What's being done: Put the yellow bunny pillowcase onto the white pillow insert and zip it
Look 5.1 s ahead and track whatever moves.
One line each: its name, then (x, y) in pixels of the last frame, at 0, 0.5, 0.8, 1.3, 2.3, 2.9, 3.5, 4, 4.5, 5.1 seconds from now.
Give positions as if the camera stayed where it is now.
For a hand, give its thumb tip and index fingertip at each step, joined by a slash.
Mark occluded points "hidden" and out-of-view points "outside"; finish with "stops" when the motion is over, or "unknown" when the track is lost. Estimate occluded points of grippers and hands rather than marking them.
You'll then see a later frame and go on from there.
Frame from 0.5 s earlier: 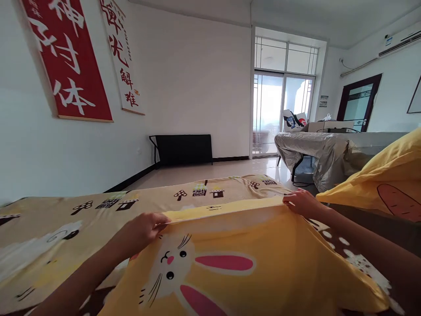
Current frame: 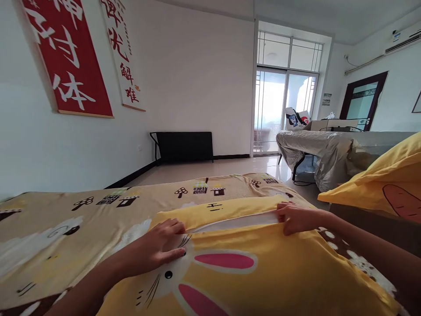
yellow bunny pillowcase with white pillow inside: (243, 259) (241, 258) (238, 253) (240, 257) (226, 204) (221, 201) (215, 202) (226, 200) (226, 196) (227, 195)
left hand: (186, 248)/(187, 238) (184, 227)/(174, 236) (185, 219)/(179, 226) (166, 239)/(158, 252) (184, 226)/(182, 233) (186, 227)/(184, 233) unknown
right hand: (287, 230)/(284, 225) (280, 215)/(284, 220) (274, 208)/(281, 215) (282, 219)/(288, 225) (283, 202)/(282, 208) (293, 199)/(296, 206) (295, 217)/(299, 217) (300, 215)/(298, 216) (302, 209)/(302, 211) (301, 206)/(302, 208)

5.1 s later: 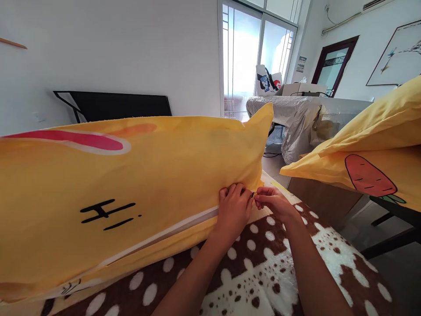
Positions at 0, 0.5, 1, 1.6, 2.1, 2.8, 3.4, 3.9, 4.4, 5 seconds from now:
yellow bunny pillowcase with white pillow inside: (125, 202) (126, 196) (125, 198) (125, 194) (126, 191) (128, 194) stops
left hand: (251, 198)/(251, 199) (247, 201)/(247, 200) (245, 201)/(248, 202) (246, 197)/(249, 201) (247, 190)/(249, 194) (247, 190)/(247, 195) (245, 189)/(245, 194) (247, 193)/(245, 196) (247, 190)/(245, 195) (232, 194)/(232, 198)
right hand: (254, 198)/(257, 200) (254, 195)/(256, 196) (253, 191)/(254, 193) (251, 192)/(254, 195) (252, 191)/(254, 193) (253, 191)/(254, 193) (252, 191)/(254, 192) (249, 187)/(251, 193) stops

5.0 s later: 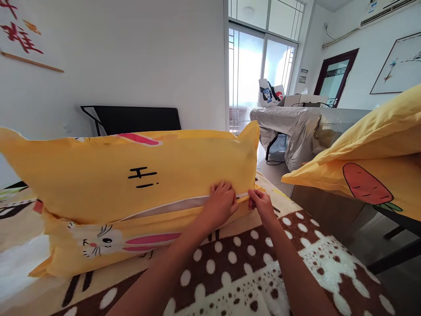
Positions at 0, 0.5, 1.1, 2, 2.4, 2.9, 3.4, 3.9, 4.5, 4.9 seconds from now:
yellow bunny pillowcase with white pillow inside: (145, 193) (147, 196) (150, 194) (146, 196) (147, 194) (152, 194) (153, 194) (149, 194) (153, 195) (157, 194)
left hand: (233, 199)/(233, 202) (232, 199)/(232, 202) (220, 203)/(221, 206) (210, 206)/(210, 210) (205, 208)/(205, 211) (182, 217)/(184, 218) (175, 221)/(177, 222) (171, 225)/(174, 228) (172, 226)/(172, 229) (167, 229)/(171, 230)
right hand: (249, 189)/(252, 200) (243, 200)/(238, 201) (242, 206)/(241, 210) (233, 203)/(231, 204) (235, 205)/(232, 206) (235, 205)/(231, 205) (235, 205)/(232, 205) (182, 216)/(176, 220) (180, 221)/(174, 223) (180, 220)/(175, 223)

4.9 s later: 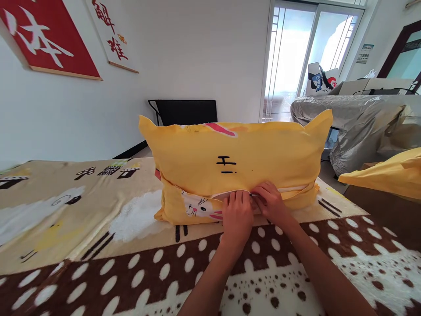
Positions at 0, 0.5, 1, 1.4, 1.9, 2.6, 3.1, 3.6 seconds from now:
left hand: (246, 200)/(247, 202) (227, 200)/(229, 202) (209, 199)/(212, 204) (200, 200)/(202, 207) (184, 201)/(187, 206) (183, 195)/(185, 201) (174, 193)/(172, 200) (179, 197)/(177, 208)

